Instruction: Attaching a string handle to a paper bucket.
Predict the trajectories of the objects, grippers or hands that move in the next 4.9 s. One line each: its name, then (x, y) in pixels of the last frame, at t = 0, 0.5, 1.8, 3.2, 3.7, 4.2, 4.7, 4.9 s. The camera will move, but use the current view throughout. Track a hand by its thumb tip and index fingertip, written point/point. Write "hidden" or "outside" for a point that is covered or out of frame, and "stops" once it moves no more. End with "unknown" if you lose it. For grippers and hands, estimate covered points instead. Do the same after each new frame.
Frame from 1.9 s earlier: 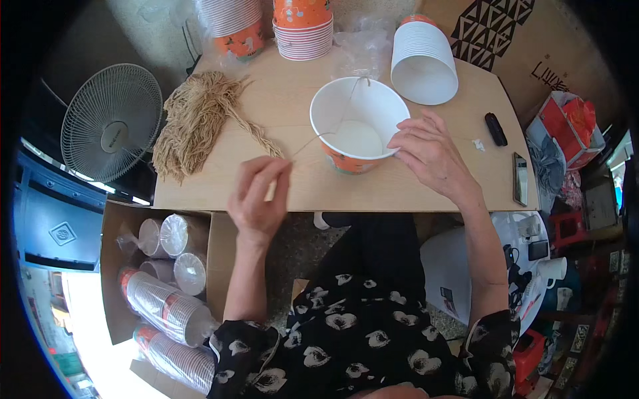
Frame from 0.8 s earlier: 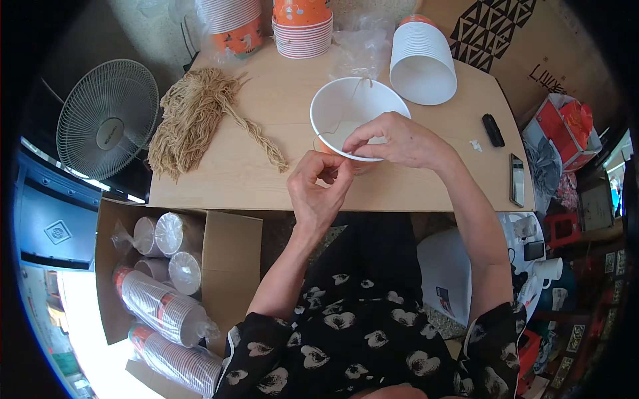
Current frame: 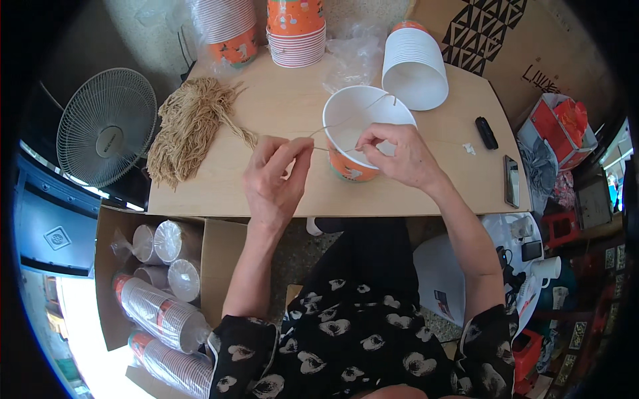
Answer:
orange paper bucket: (365, 132) (371, 127) (373, 126) (353, 127) (358, 128) (360, 126) stops
piece of twine: (324, 128) (379, 111) (381, 115) (341, 150) (338, 148) (339, 150) stops
left hand: (308, 154)/(308, 144) (344, 131)/(349, 125) (335, 156)/(335, 151) (332, 163)/(334, 155) (333, 161)/(329, 147) (330, 164)/(329, 143) (333, 164)/(330, 145) (331, 165)/(327, 151)
right hand: (369, 150)/(365, 148) (361, 154)/(359, 150) (350, 153)/(354, 151) (351, 142)/(343, 144) (338, 144)/(335, 147) (344, 142)/(342, 148) (340, 147)/(343, 152) (339, 148)/(342, 154)

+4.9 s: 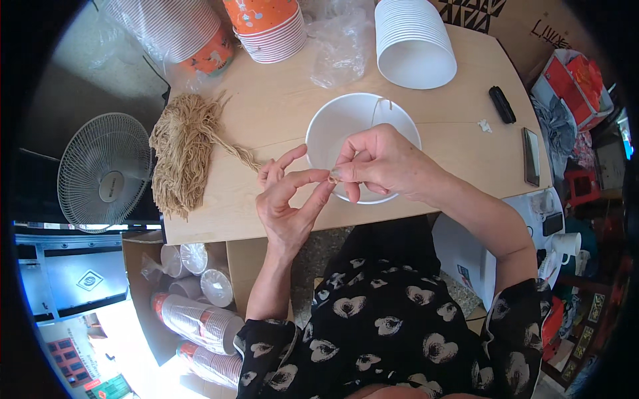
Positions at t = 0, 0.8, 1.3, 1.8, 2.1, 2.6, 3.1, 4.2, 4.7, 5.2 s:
piece of twine: (333, 176) (332, 173) (356, 150) (353, 152) (347, 153) (354, 145) (357, 146) (346, 176) (346, 182) (346, 182)
left hand: (331, 186)/(324, 174) (331, 182)/(326, 176) (334, 186)/(331, 177) (335, 185)/(333, 179) (333, 184)/(333, 177) (337, 185)/(337, 177) (337, 182)/(338, 176) (337, 185)/(334, 182) stops
right hand: (336, 173)/(341, 176) (338, 151)/(330, 142) (350, 181)/(350, 178) (354, 183)/(352, 178) (353, 182)/(352, 177) (350, 177)/(349, 174) (355, 170)/(350, 173) (350, 173)/(349, 172) (347, 176)/(349, 177) (347, 175)/(344, 173)

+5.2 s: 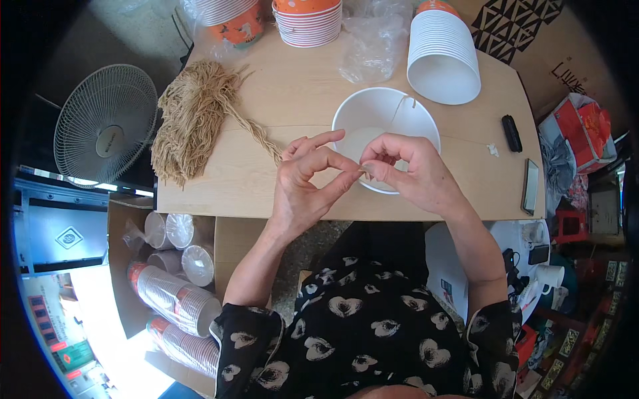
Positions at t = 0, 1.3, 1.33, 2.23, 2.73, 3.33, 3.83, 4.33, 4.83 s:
orange paper bucket: (384, 136) (383, 137) (383, 137) (380, 141) (390, 143) (391, 145) (401, 149) (402, 148) (402, 139)
piece of twine: (364, 175) (382, 137) (383, 137) (377, 153) (396, 134) (394, 136) (403, 143) (393, 162) (419, 143)
left hand: (355, 176)/(352, 173) (352, 176)/(351, 172) (353, 176)/(351, 172) (357, 176)/(355, 158) (359, 175)/(362, 162) (363, 180)/(368, 164) (363, 173)/(370, 161) (378, 180)/(380, 163) (373, 182)/(372, 174)
right hand: (367, 168)/(364, 165) (368, 174)/(368, 170) (368, 173)/(368, 170) (388, 144)/(386, 147) (387, 158)/(372, 151) (390, 160)/(389, 163) (393, 177)/(386, 171) (400, 163)/(401, 165) (436, 150)/(433, 154)

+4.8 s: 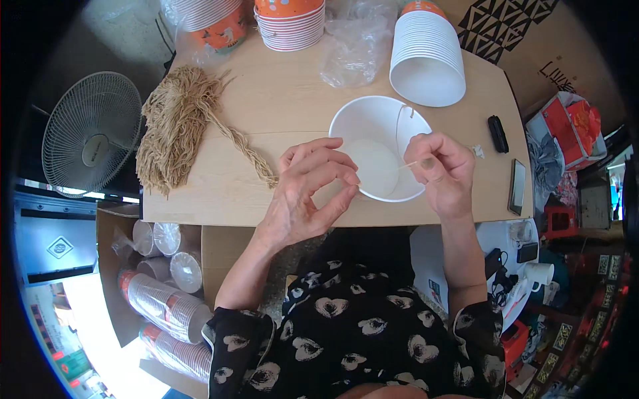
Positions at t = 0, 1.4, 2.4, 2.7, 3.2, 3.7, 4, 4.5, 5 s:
orange paper bucket: (380, 150) (358, 83) outside outside stops
orange paper bucket: (427, 81) (427, 81) (427, 81) (427, 81) (427, 81) (427, 81) (432, 83) (434, 86) (447, 107)
left hand: (353, 191)/(351, 183) (278, 68)/(283, 62) outside (250, 19)/(239, 3) (329, 95)/(330, 90) (394, 68)/(382, 60) (395, 70)/(387, 66) (401, 80)/(389, 77) (397, 112)/(386, 82)
right hand: (417, 159)/(413, 162) (452, 78)/(444, 31) outside (294, 24)/(303, 24) (446, 182)/(444, 178) (443, 165)/(446, 156) (444, 108)/(449, 105) (445, 101)/(447, 104) (451, 148)/(473, 119)

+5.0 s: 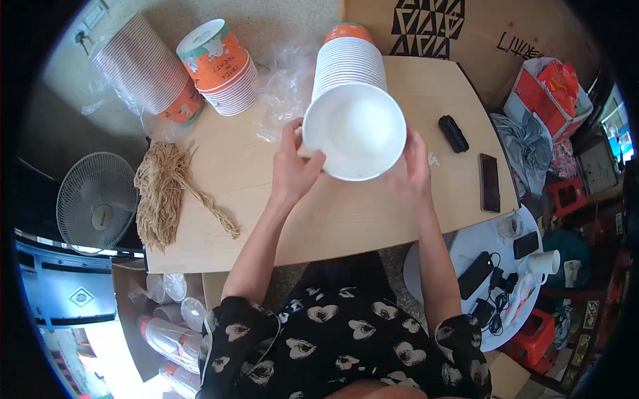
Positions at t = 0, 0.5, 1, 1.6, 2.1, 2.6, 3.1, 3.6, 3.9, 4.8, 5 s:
orange paper bucket: (354, 132) (321, 206) (296, 206) (298, 208) (341, 205) (307, 194) stops
piece of twine: hidden hidden hidden hidden hidden hidden hidden (282, 270) (290, 275) (283, 273) (341, 295)
left hand: (318, 150)/(303, 125) (298, 202)/(301, 184) (304, 183)/(310, 167) (305, 180)/(310, 176) (273, 293)/(276, 297) (215, 225)/(215, 219) (221, 218)/(219, 215) (288, 278)/(284, 274) (317, 287)/(312, 283) (332, 294)/(333, 289) (335, 296)/(338, 290)
right hand: (380, 168)/(404, 130) (351, 248)/(373, 168) (335, 245)/(346, 171) (332, 251)/(347, 176) (361, 247)/(384, 196) (334, 234)/(359, 193) (349, 255)/(358, 227) (300, 275)/(291, 274) (315, 269)/(308, 269) (335, 300)/(330, 305) (341, 302)/(337, 307)

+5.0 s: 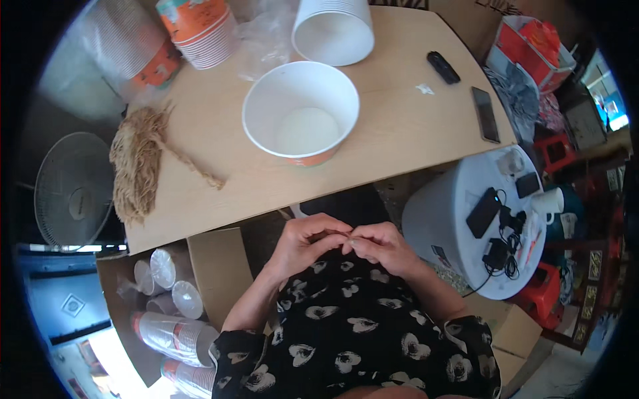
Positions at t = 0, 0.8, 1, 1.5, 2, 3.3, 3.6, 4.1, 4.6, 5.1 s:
orange paper bucket: (302, 114) (302, 114) (302, 114) (297, 113) (298, 113) (297, 111) (282, 114) (272, 132) stops
piece of twine: (348, 236) (333, 222) (342, 204) (334, 192) (335, 189) (338, 203) (353, 131) (359, 113) (374, 131) (369, 138)
left hand: (341, 238)/(344, 229) (322, 214)/(317, 204) (302, 166)/(305, 143) (304, 161)/(312, 146) (308, 163)/(314, 147) (330, 147)/(327, 133) (331, 168)/(328, 133) (350, 129)/(355, 120) (353, 133)/(355, 134) (344, 150)/(357, 140)
right hand: (350, 244)/(345, 253) (353, 216)/(355, 215) (347, 185)/(350, 185) (334, 173)/(338, 174) (336, 173)/(340, 173) (333, 148)/(332, 140) (364, 116)/(358, 113) (359, 117)/(356, 111) (384, 131)/(376, 106) (373, 131)/(372, 129)

